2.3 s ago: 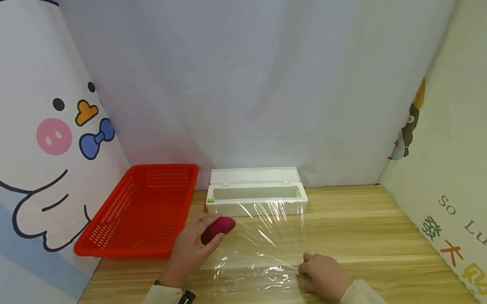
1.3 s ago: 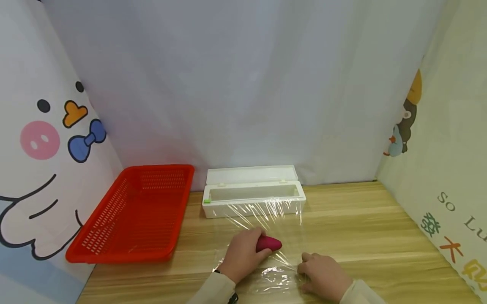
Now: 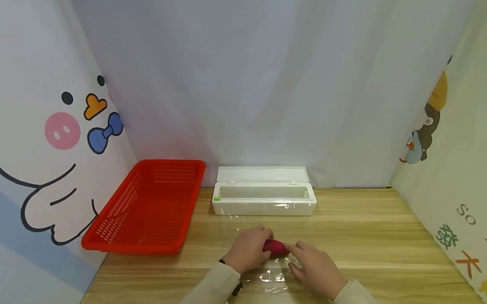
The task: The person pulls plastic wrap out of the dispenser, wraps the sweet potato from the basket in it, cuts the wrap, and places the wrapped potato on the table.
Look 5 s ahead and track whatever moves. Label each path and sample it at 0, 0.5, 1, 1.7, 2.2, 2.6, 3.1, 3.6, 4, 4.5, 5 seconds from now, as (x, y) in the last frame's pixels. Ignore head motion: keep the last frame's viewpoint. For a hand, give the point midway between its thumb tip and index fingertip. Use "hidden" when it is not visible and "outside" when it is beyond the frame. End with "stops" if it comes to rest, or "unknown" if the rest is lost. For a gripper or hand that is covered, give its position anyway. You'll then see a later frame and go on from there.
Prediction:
left hand: (267, 240) (233, 259) (221, 274) (224, 266) (224, 266) (223, 271) (223, 277) (225, 267) stops
right hand: (282, 249) (296, 264) (304, 272) (307, 272) (303, 269) (306, 272) (308, 276) (309, 274) stops

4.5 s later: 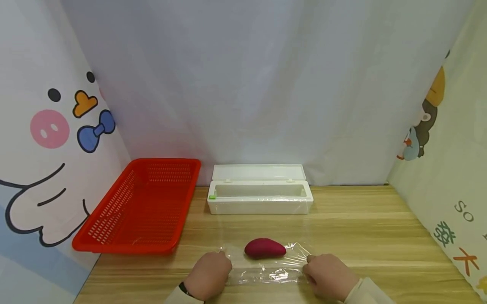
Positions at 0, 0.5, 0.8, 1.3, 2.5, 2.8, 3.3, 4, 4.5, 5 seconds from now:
purple sweet potato: (265, 248) (265, 248) (265, 248) (265, 248) (264, 221) (264, 221) (264, 215) stops
clear plastic wrap sheet: (265, 261) (265, 261) (265, 262) (265, 262) (267, 235) (268, 236) (266, 227) (266, 207) stops
left hand: (221, 268) (221, 269) (220, 268) (220, 268) (224, 240) (224, 245) (219, 237) (226, 202) (228, 197) (223, 198)
right hand: (308, 272) (309, 273) (308, 274) (308, 274) (311, 245) (310, 247) (311, 235) (303, 198) (299, 194) (299, 195)

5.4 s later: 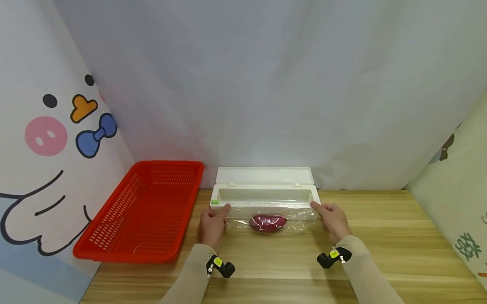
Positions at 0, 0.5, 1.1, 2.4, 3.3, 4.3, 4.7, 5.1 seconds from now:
right hand: (307, 202) (311, 198) (310, 200) (298, 208) (306, 199) stops

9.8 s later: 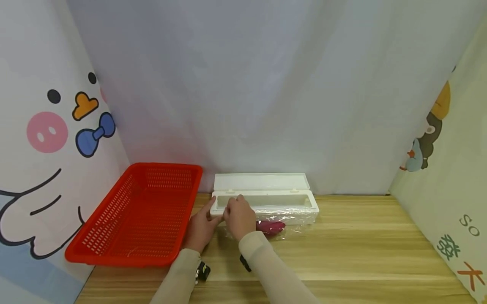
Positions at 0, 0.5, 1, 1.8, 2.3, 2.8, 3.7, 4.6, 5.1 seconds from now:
right hand: (226, 207) (227, 207) (232, 207) (238, 207) (238, 207) (240, 207) (247, 207) stops

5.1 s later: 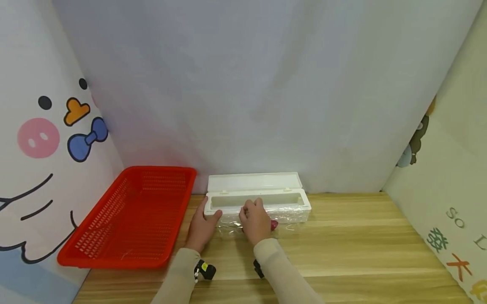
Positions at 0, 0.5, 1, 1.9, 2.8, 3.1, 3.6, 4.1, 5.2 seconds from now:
right hand: (241, 207) (241, 207) (241, 207) (250, 207) (249, 207) (250, 207) (251, 206) (255, 206) (255, 207)

